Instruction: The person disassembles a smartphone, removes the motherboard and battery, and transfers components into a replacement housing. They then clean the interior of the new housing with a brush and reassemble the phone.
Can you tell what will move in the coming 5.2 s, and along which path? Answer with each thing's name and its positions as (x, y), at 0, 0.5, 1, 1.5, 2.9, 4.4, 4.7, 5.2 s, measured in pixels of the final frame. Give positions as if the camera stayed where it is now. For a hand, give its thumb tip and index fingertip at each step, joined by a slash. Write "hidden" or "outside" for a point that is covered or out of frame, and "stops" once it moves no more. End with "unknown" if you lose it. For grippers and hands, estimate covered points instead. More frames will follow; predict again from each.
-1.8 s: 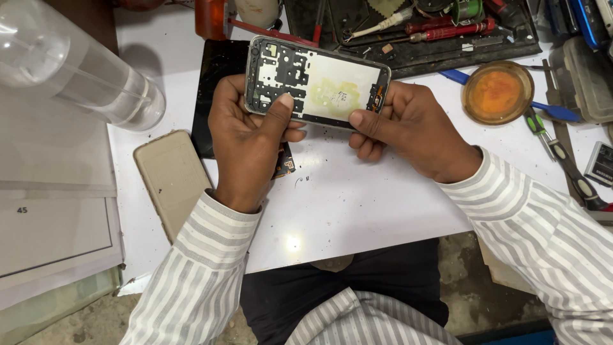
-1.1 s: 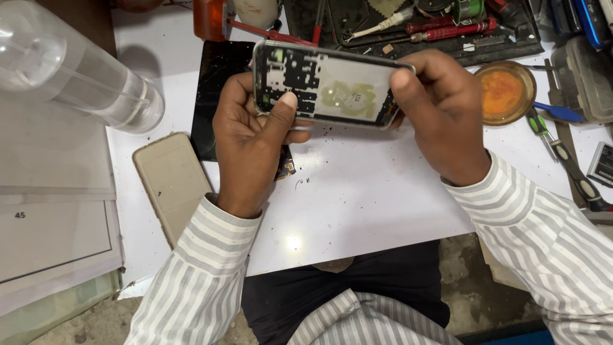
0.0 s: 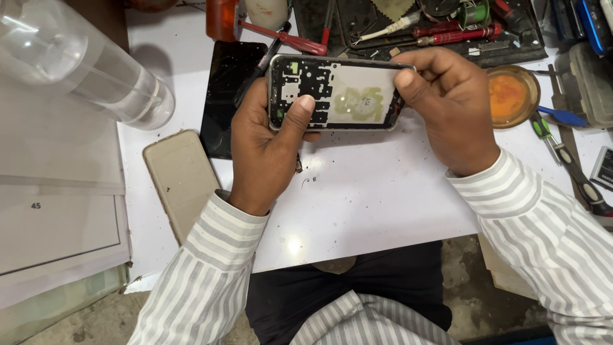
white smartphone housing frame: (338, 94) (340, 98) (333, 89) (334, 84) (344, 109) (339, 127) (342, 137) (360, 166)
left hand: (306, 99)/(306, 89) (309, 102)/(309, 93) (314, 110)/(299, 82) (314, 110)/(302, 87) (334, 123)/(321, 132) (302, 99)/(306, 98) (309, 105)/(308, 106) (335, 127)/(332, 127)
right hand: (404, 78)/(399, 69) (405, 77)/(407, 85) (387, 92)/(384, 102) (389, 91)/(388, 96) (370, 112)/(384, 126) (364, 131)/(374, 141) (363, 132)/(374, 143) (381, 110)/(386, 128)

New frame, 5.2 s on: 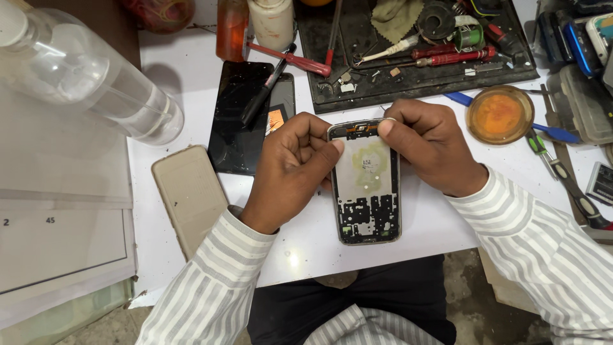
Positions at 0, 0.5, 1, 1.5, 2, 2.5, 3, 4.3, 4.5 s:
white smartphone housing frame: (365, 181) (365, 179) (376, 183) (359, 145) (358, 152) (359, 132) (363, 125) (357, 109) (361, 111)
left hand: (341, 143)/(337, 144) (345, 149)/(342, 144) (353, 150)/(346, 150) (322, 123)/(325, 117) (326, 125)/(321, 136) (313, 120)/(313, 115) (313, 118)/(308, 131) (319, 118)/(340, 120) (318, 122)/(338, 117)
right hand: (384, 127)/(389, 144) (378, 129)/(378, 138) (377, 130)/(387, 139) (377, 132)/(373, 134) (371, 139)/(376, 140) (390, 113)/(389, 111) (410, 95)/(401, 102) (389, 118)/(383, 131) (398, 114)/(393, 127)

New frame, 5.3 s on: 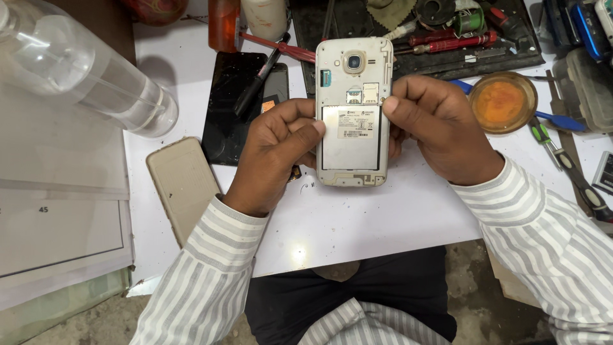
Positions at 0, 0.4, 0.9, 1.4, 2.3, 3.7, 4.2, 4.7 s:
white smartphone housing frame: (353, 112) (350, 117) (336, 112) (331, 109) (324, 125) (331, 140) (338, 140) (352, 131)
round orange flux container: (502, 103) (502, 103) (502, 103) (500, 90) (403, 40) stops
blue toothbrush: (541, 114) (541, 114) (541, 114) (541, 114) (490, 101) (369, 110) (378, 102) (380, 105)
left hand: (319, 126)/(330, 115) (321, 127)/(331, 120) (315, 121)/(325, 115) (310, 115)/(319, 112) (303, 132)/(314, 102) (300, 102)/(298, 76) (309, 109)/(307, 74) (350, 150)/(320, 65)
right hand: (391, 104)/(391, 122) (380, 113)/(382, 130) (412, 96)/(401, 83) (471, 119)/(498, 42) (477, 104)/(481, 86) (389, 105)/(399, 95) (404, 99)/(414, 81) (407, 98)/(418, 90)

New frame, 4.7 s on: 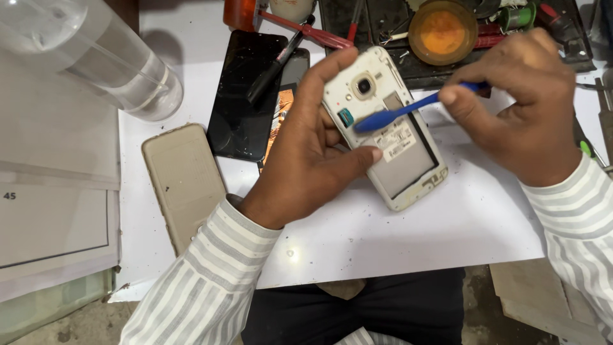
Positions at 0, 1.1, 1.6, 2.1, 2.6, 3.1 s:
white smartphone housing frame: (385, 130) (383, 156) (417, 119) (414, 150) (415, 151) (410, 149)
blue toothbrush: (421, 103) (419, 110) (521, 23) (514, 25) (569, 24) (497, 125)
left hand: (381, 152)/(354, 50) (374, 166)/(370, 80) (380, 138)/(384, 117) (343, 192)/(384, 173) (382, 165)/(381, 137) (401, 189)/(387, 104)
right hand: (445, 98)/(459, 90) (443, 109)/(459, 96) (526, 43)/(513, 50) (508, 36)/(498, 31) (549, 36)/(546, 17) (512, 145)/(509, 126)

